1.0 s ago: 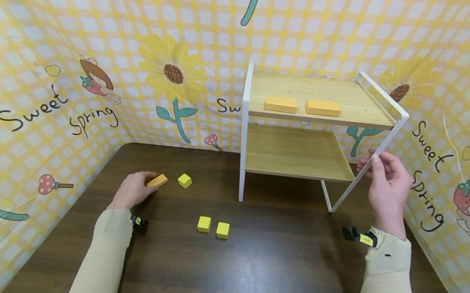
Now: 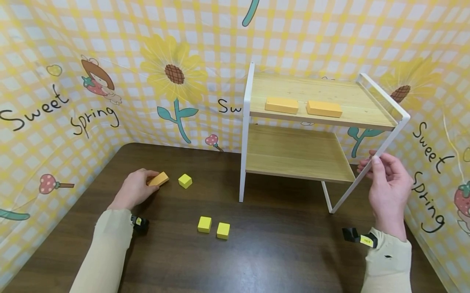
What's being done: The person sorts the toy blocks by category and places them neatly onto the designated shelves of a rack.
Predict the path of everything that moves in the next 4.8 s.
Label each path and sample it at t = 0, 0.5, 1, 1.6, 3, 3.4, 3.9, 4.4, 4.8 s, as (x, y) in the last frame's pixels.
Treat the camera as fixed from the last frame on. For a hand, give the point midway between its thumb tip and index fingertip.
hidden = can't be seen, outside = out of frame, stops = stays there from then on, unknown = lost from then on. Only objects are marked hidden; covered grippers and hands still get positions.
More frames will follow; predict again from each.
orange rectangular block: (159, 180) (162, 179) (168, 178) (178, 178) (201, 179) (208, 181) (216, 183) (225, 185) (236, 188)
left hand: (153, 180) (157, 178) (164, 177) (172, 178) (193, 180) (199, 182) (209, 183) (218, 186) (228, 188)

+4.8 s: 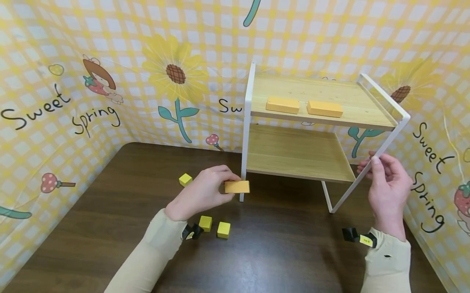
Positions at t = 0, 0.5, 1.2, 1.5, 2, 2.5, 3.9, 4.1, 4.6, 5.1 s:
orange rectangular block: (236, 187) (246, 190) (257, 192) (264, 191) (278, 189) (295, 181) (363, 109) (371, 104) (371, 114) (371, 115)
left hand: (229, 188) (237, 191) (248, 191) (255, 191) (269, 187) (285, 180) (352, 111) (354, 105) (349, 105) (347, 112)

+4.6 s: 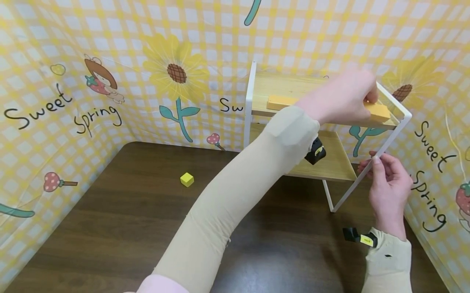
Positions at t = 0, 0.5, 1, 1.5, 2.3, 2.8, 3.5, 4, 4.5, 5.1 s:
left hand: (350, 104) (348, 111) (368, 104) (361, 119) (311, 148) (271, 162) (216, 167) (195, 171) (185, 173) (182, 175)

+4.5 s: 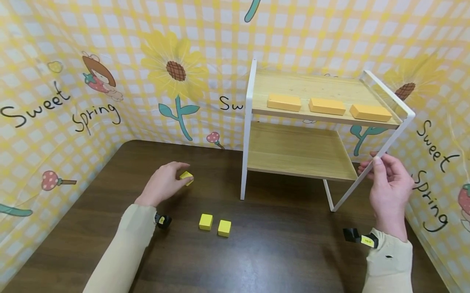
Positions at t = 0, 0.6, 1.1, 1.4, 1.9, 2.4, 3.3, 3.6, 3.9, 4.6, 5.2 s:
yellow cube: (187, 177) (186, 177) (187, 177) (188, 177) (188, 177) (191, 176) (199, 176) (201, 178) (204, 179) (211, 182) (216, 185)
left hand: (184, 172) (181, 174) (182, 175) (181, 177) (181, 176) (184, 176) (191, 177) (193, 178) (196, 179) (202, 184) (207, 187)

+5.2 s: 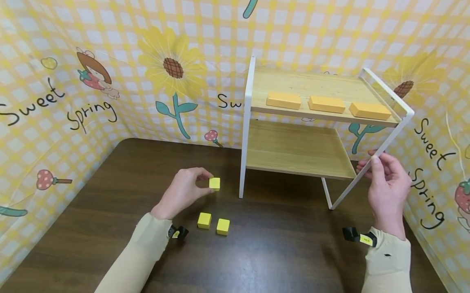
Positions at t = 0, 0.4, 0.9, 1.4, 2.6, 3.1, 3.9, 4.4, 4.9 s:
yellow cube: (214, 184) (220, 187) (227, 193) (233, 195) (261, 186) (269, 173) (276, 163) (281, 159) (280, 159)
left hand: (206, 185) (210, 187) (217, 194) (223, 197) (251, 187) (259, 174) (267, 164) (271, 157) (272, 159)

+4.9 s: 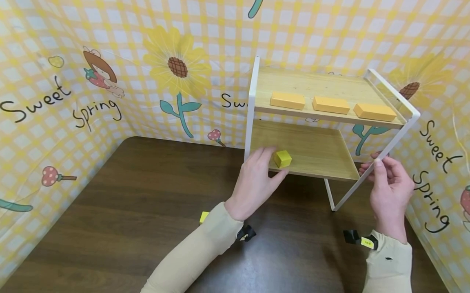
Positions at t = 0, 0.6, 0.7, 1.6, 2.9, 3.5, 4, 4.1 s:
yellow cube: (225, 226) (225, 226) (225, 226) (225, 226) (227, 223) (231, 222) (234, 218) (235, 217)
left hand: (275, 160) (255, 180) (250, 183) (225, 222) (223, 224) (227, 222) (230, 217) (230, 216)

